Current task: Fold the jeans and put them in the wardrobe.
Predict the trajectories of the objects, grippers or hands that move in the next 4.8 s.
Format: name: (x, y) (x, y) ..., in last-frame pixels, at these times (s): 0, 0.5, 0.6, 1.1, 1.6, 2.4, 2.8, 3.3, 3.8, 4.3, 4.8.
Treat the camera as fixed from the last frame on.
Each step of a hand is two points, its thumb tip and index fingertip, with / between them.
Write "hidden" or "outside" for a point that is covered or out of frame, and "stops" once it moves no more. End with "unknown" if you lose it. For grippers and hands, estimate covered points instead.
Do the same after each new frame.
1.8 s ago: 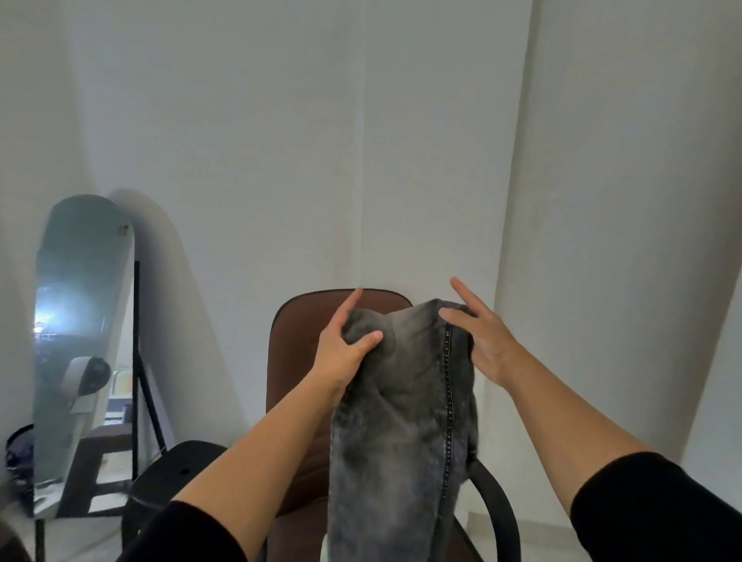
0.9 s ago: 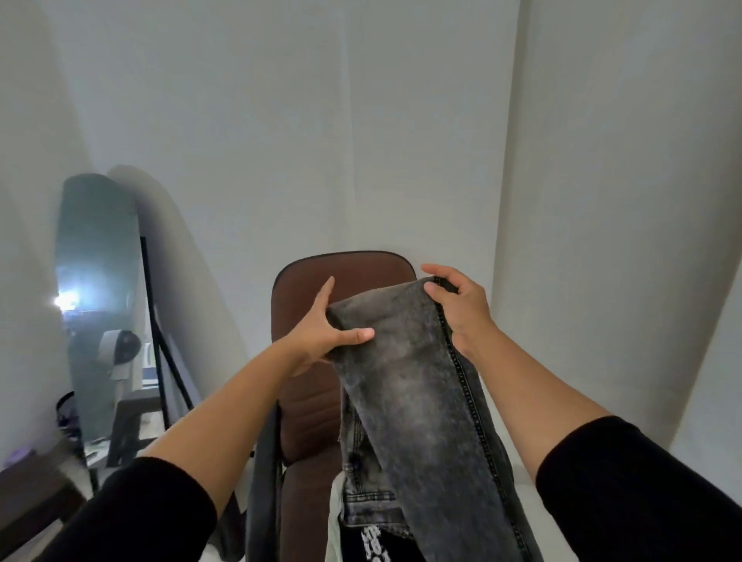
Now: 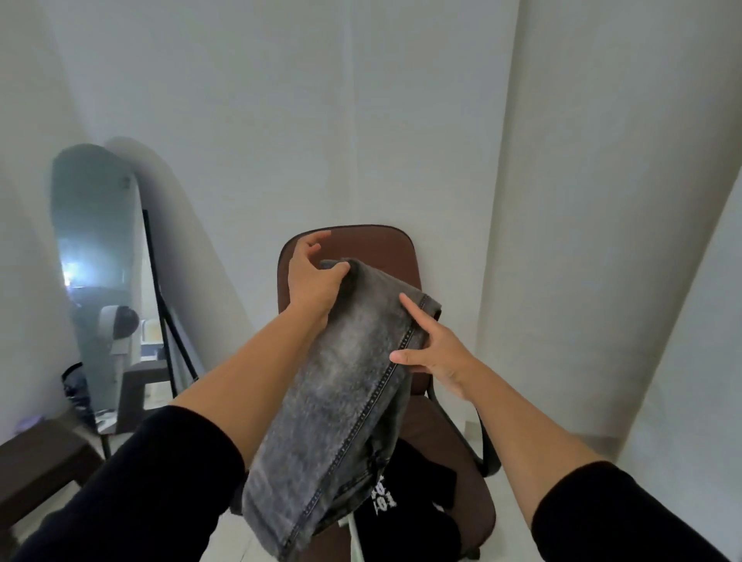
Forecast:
grey jeans: (342, 394) (375, 453) (377, 464) (380, 432) (387, 391) (394, 416) (392, 436) (390, 451) (385, 457) (387, 464) (389, 457)
left hand: (347, 263)/(331, 233) (328, 336)/(329, 298) (334, 352)/(333, 306) (352, 353)/(346, 311) (371, 336)/(368, 318) (395, 456)/(404, 418) (384, 454)/(377, 430) (375, 458)/(380, 443) (381, 470)/(374, 474) (376, 486)/(348, 474) (376, 484)/(343, 472)
right hand: (388, 357)/(396, 295) (394, 355)/(392, 319) (394, 359)/(393, 328) (406, 359)/(409, 345) (412, 343)/(408, 332) (412, 360)/(411, 356) (416, 401)/(412, 395) (409, 474)/(413, 463) (390, 456)/(395, 463) (391, 440)/(398, 413) (388, 433)/(392, 422)

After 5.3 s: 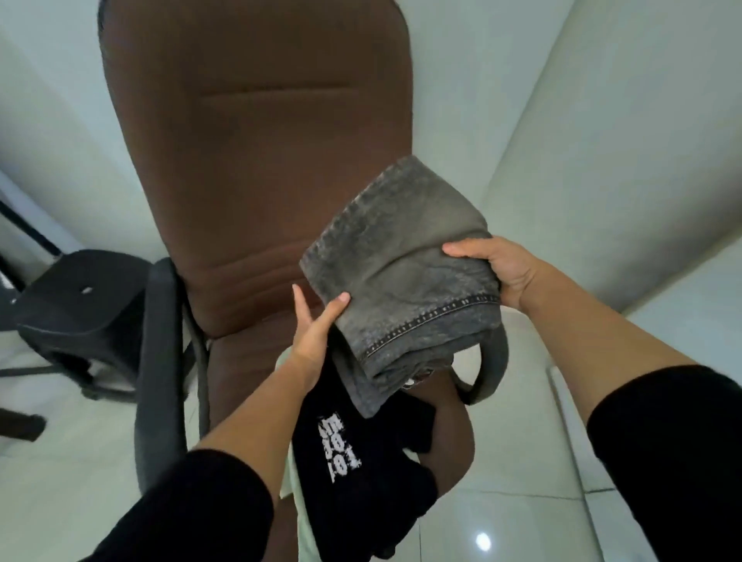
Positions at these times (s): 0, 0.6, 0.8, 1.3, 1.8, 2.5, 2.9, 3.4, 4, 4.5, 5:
grey jeans: (402, 282) outside outside hidden hidden outside outside outside outside outside outside
left hand: (356, 291)/(300, 284) (646, 255)/(733, 191) outside unknown
right hand: (441, 255)/(431, 255) outside unknown

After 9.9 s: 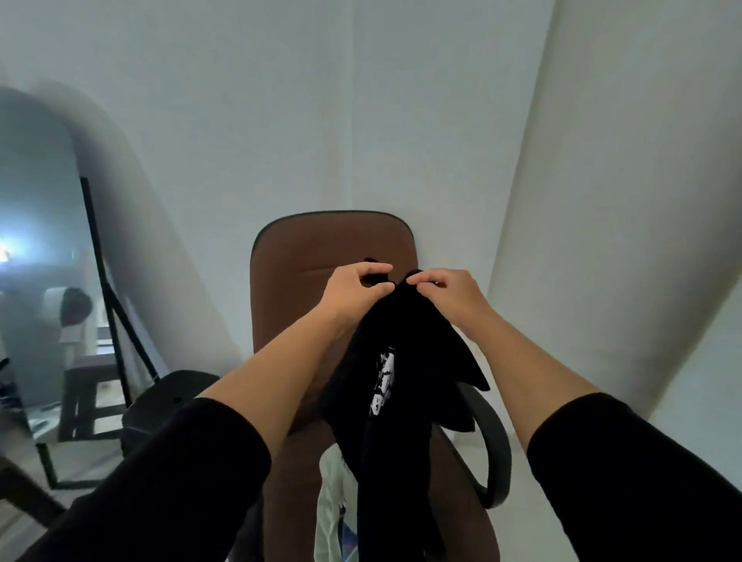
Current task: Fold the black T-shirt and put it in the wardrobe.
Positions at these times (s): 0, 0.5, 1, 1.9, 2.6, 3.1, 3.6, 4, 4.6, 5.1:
black printed T-shirt: (400, 400) (421, 342) (418, 340) (407, 341) (415, 348) (415, 358) (405, 360) (419, 339) (419, 359) (438, 490)
left hand: (392, 286)/(394, 269) (405, 267)/(403, 264) (347, 207)/(341, 225) (417, 219)/(402, 213) (395, 219)/(398, 217) (390, 224)/(427, 230) (350, 221)/(359, 234) (356, 239)/(364, 218) (368, 255)/(351, 228) (351, 314)/(368, 297)
right hand: (419, 285)/(406, 282) (426, 228)/(425, 224) (462, 236)/(460, 227) (417, 214)/(404, 206) (430, 231)/(421, 203) (412, 270)/(404, 257) (434, 224)/(429, 223) (438, 211)/(432, 209) (440, 238)/(432, 233) (455, 302)/(436, 256)

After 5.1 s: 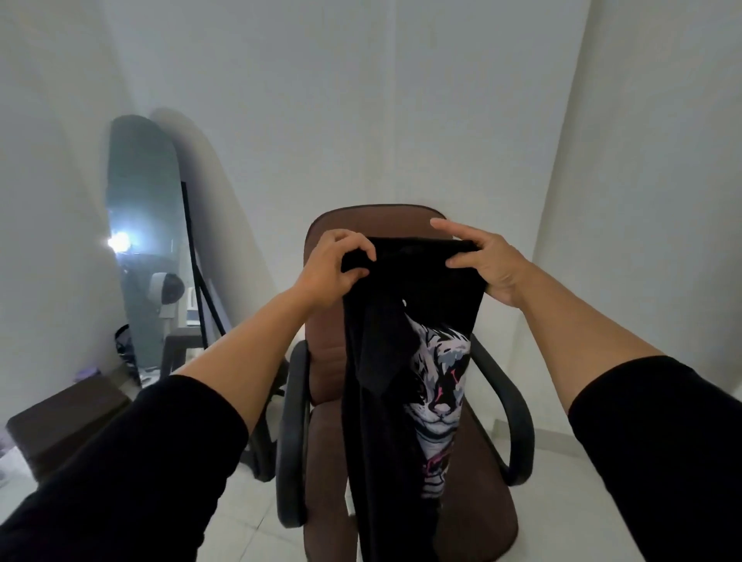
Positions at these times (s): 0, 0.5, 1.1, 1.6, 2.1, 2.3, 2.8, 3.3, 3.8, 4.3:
black printed T-shirt: (403, 388) (402, 396) (404, 385) (392, 457) (394, 451) (396, 451) (394, 453) (384, 505) (389, 515) (391, 508)
left hand: (363, 276)/(374, 262) (376, 314)/(387, 300) (386, 335)/(393, 328) (376, 464)/(386, 462) (384, 414)/(390, 398) (384, 420)/(391, 403) (382, 412)/(383, 400) (360, 556)/(359, 535) outside/(370, 503) (387, 539)/(373, 496)
right hand: (446, 269)/(427, 230) (444, 306)/(414, 307) (429, 335)/(411, 331) (406, 467)/(390, 454) (417, 420)/(415, 405) (415, 424)/(415, 405) (422, 415)/(419, 407) (395, 552)/(393, 536) (394, 558)/(410, 520) (399, 534)/(410, 493)

